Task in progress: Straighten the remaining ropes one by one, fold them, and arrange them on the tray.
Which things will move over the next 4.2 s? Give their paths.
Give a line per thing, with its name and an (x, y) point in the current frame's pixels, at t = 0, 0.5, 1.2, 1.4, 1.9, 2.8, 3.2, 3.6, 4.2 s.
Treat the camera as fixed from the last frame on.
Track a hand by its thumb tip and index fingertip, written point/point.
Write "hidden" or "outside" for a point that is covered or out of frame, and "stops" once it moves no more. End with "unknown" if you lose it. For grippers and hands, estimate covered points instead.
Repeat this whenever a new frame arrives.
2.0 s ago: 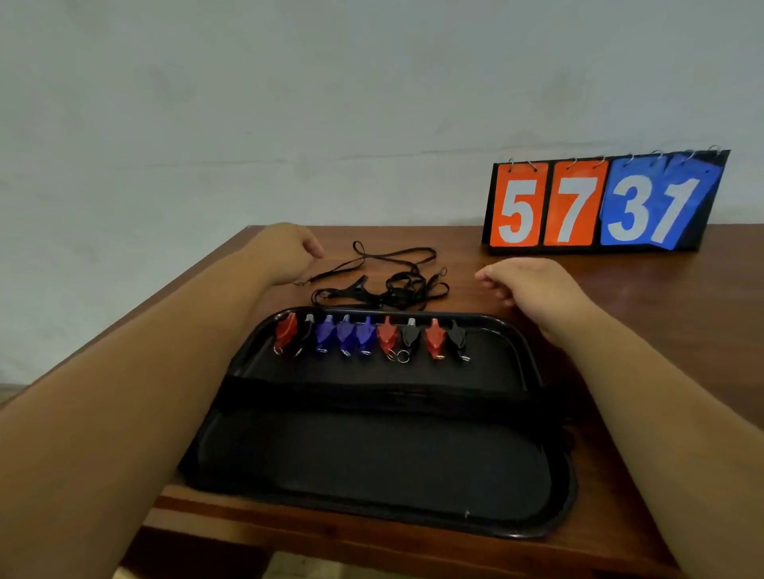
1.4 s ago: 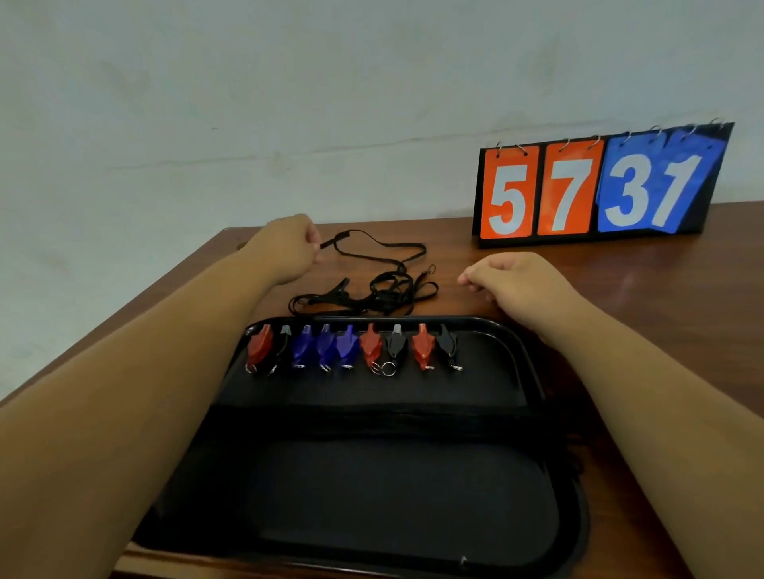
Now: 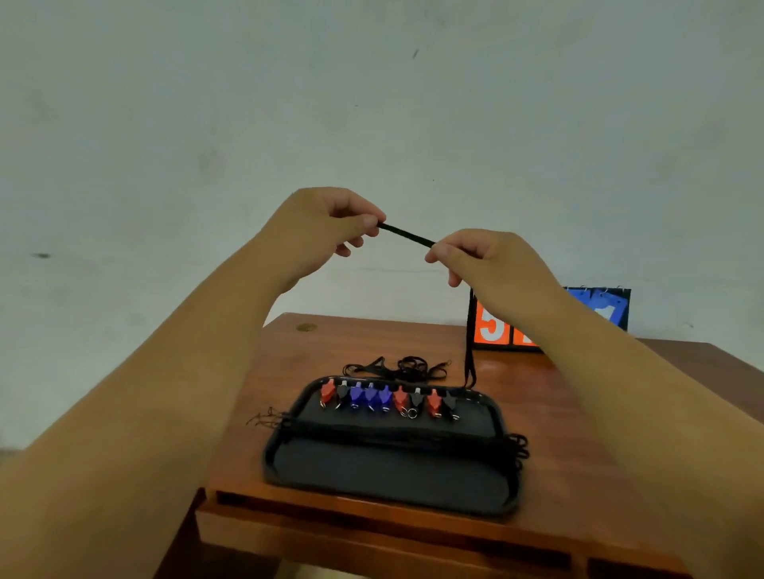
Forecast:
black lanyard rope: (468, 290) (428, 341) (404, 406) (398, 414) (391, 425) (389, 436) (391, 435) (392, 436) hidden
left hand: (365, 219)/(378, 219) (329, 314)/(340, 316) (298, 391)/(309, 395) (294, 401)/(307, 406) (294, 405)/(304, 407) (295, 411)/(302, 404) (301, 416)/(313, 410) (298, 413)/(309, 405) (318, 374)/(332, 377)
right hand: (444, 240)/(428, 254) (446, 337)/(436, 339) (483, 413)/(475, 408) (488, 420)/(482, 413) (484, 437)/(478, 433) (482, 441)/(476, 435) (485, 438)/(474, 436) (485, 435)/(477, 436) (481, 394)/(474, 397)

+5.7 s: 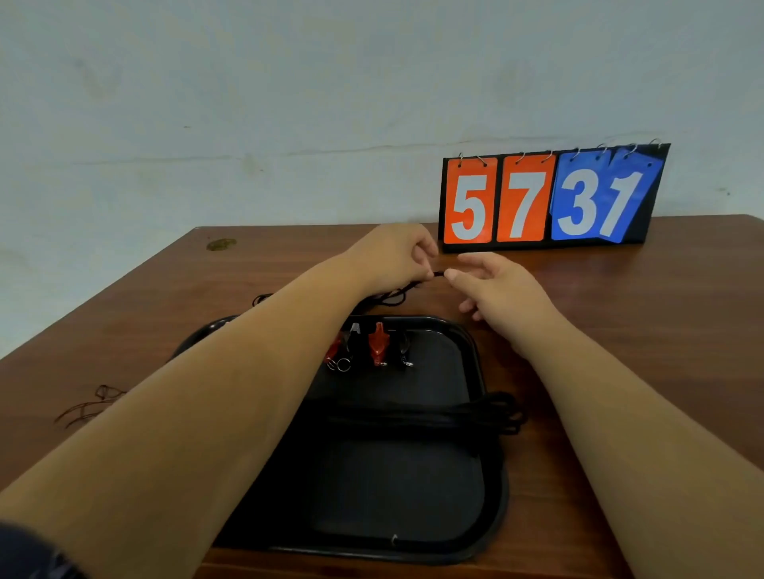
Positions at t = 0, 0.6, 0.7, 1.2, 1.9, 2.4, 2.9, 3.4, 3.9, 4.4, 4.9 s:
black lanyard rope: (400, 293) (405, 242) (414, 231) (435, 237) (398, 240) (400, 135) (469, 102) (314, 86) (283, 365) (294, 389) (290, 403)
left hand: (426, 271)/(433, 256) (385, 249)/(398, 242) (374, 233)/(384, 228) (334, 191)/(343, 189) (447, 167)/(441, 175) outside unknown
right hand: (452, 268)/(456, 254) (533, 245)/(512, 256) (540, 247)/(518, 257) (560, 262)/(546, 261) (460, 134)/(449, 126) outside/(341, 6) unknown

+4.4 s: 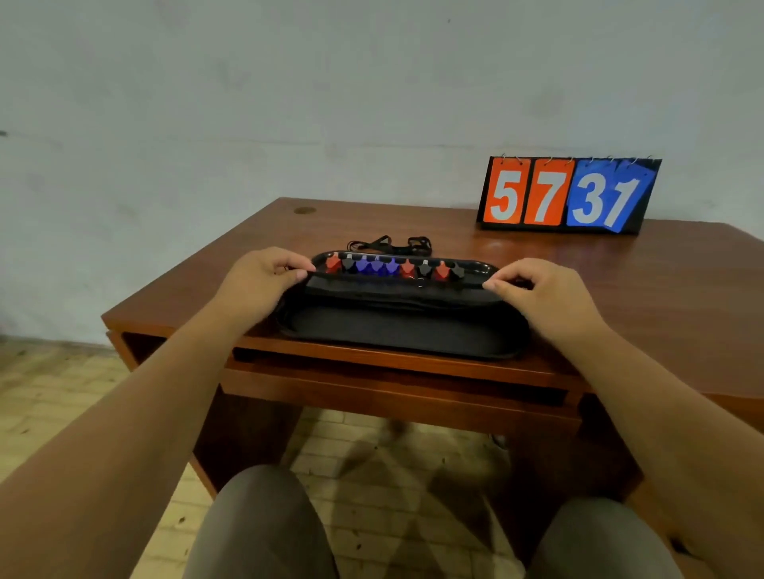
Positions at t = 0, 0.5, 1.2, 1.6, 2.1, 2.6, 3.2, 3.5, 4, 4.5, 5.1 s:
black lanyard rope: (400, 281) (395, 290) (394, 297) (393, 297) (394, 299) hidden hidden hidden hidden hidden hidden
black lanyard rope: hidden hidden hidden hidden hidden hidden hidden hidden (429, 245) (445, 232) (470, 231)
left hand: (301, 272)/(315, 267) (297, 273)/(310, 272) (301, 274)/(312, 265) (299, 277)/(310, 268) (288, 267)/(299, 260) (283, 255)/(295, 255) (377, 221)/(387, 224) (418, 231)/(421, 229) (425, 243)/(429, 236) (450, 215)/(460, 220) (496, 203)/(509, 200)
right hand: (489, 284)/(489, 282) (486, 292)/(484, 291) (488, 293)/(484, 293) (489, 295)/(485, 292) (495, 291)/(489, 285) (503, 273)/(496, 272) (490, 236)/(480, 243) (480, 236)/(470, 245) (479, 240)/(472, 248) (482, 236)/(477, 229) (493, 212)/(484, 228)

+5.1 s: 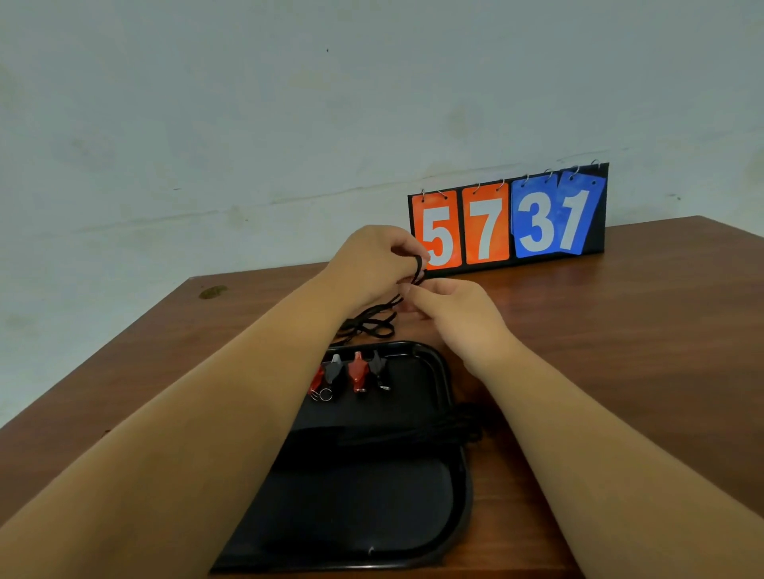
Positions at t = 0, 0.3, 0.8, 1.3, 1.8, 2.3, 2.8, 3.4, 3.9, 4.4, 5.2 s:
black lanyard rope: (384, 307) (387, 307) (401, 297) (365, 277) (366, 278) (351, 269) (215, 323) (209, 386) (224, 341) (252, 406) (264, 446)
left hand: (411, 263)/(428, 257) (404, 271)/(427, 253) (398, 313)/(408, 300) (313, 278)/(321, 276) (248, 268)/(261, 264) (163, 239)/(177, 233) outside/(112, 23) outside outside/(2, 264) (83, 398)/(98, 394) (129, 437)/(145, 434)
right hand: (406, 280)/(401, 300) (412, 279)/(401, 294) (457, 262)/(450, 262) (480, 266)/(475, 266) (477, 271)/(476, 270) (501, 273)/(500, 275) (334, 218)/(331, 249) (69, 141)/(16, 177) (235, 326)/(214, 357) (359, 389)/(362, 391) (388, 432)/(388, 431)

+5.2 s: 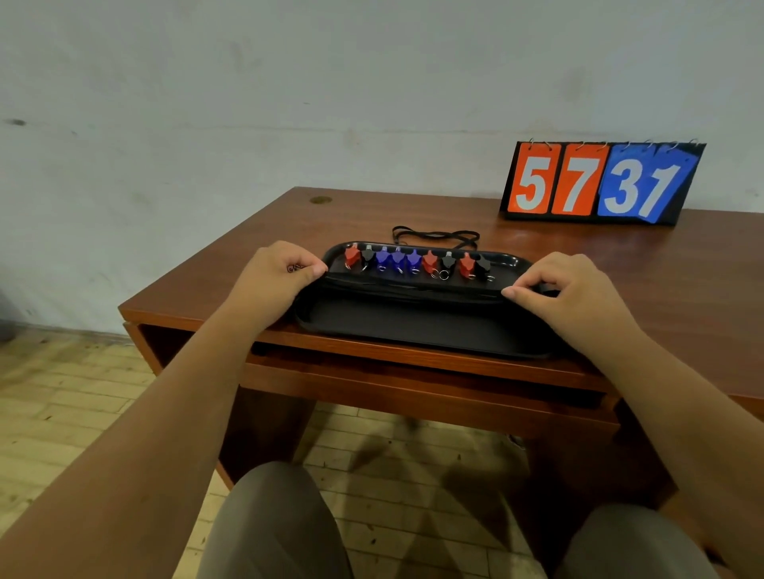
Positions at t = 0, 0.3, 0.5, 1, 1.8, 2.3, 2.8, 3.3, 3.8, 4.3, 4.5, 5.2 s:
black lanyard rope: (436, 235) (436, 235) (436, 235) (436, 235) (436, 235) (436, 235) (436, 235) (478, 244) (496, 234) (514, 252) (512, 252) (535, 225)
left hand: (319, 264)/(326, 267) (321, 267)/(327, 267) (321, 266)/(324, 265) (306, 263)/(323, 260) (320, 259)/(329, 260) (393, 225)/(401, 220) (441, 224)/(450, 229) (483, 249)/(472, 246) (535, 208)/(534, 213) (473, 232)/(474, 230) (454, 246)/(455, 244) (501, 155)/(498, 158)
right hand: (507, 292)/(506, 293) (509, 295)/(506, 294) (510, 292)/(507, 292) (533, 271)/(522, 278) (538, 269)/(523, 279) (537, 248)/(526, 252) (523, 230)/(513, 241) (535, 232)/(523, 239) (535, 215)/(533, 209) (561, 215)/(548, 227) (564, 216)/(555, 229) (543, 204)/(550, 180)

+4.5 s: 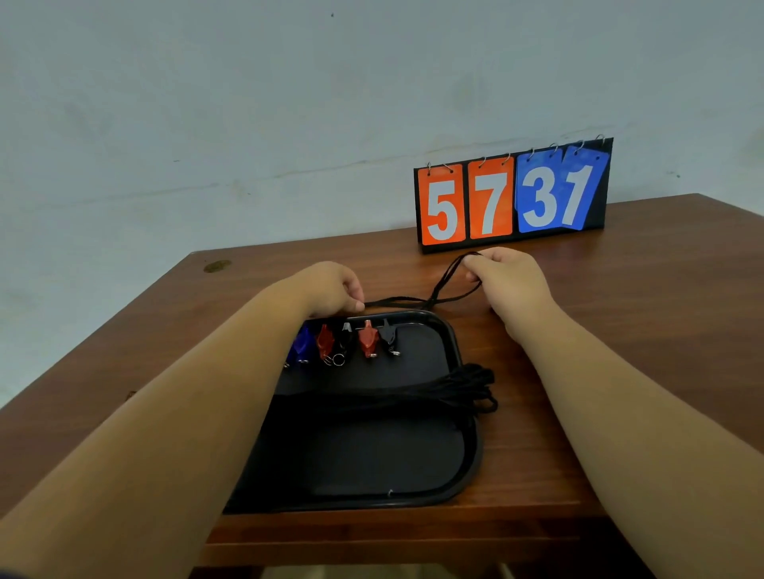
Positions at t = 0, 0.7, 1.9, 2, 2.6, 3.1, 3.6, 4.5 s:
black lanyard rope: (430, 300) (434, 278) (382, 195) (355, 219) (298, 357) (293, 395) stops
left hand: (359, 307)/(360, 305) (366, 209)/(365, 211) (122, 134)/(151, 138) (119, 181)/(145, 188) (133, 370)/(152, 367) (143, 401)/(148, 395) (155, 404)/(158, 394) (145, 400)/(149, 384)
right hand: (472, 255)/(465, 271) (434, 256)/(440, 221) (315, 155)/(294, 179) (328, 196)/(316, 221) (405, 344)/(394, 345) (417, 384)/(416, 382) (423, 391)/(415, 383) (427, 373)/(418, 363)

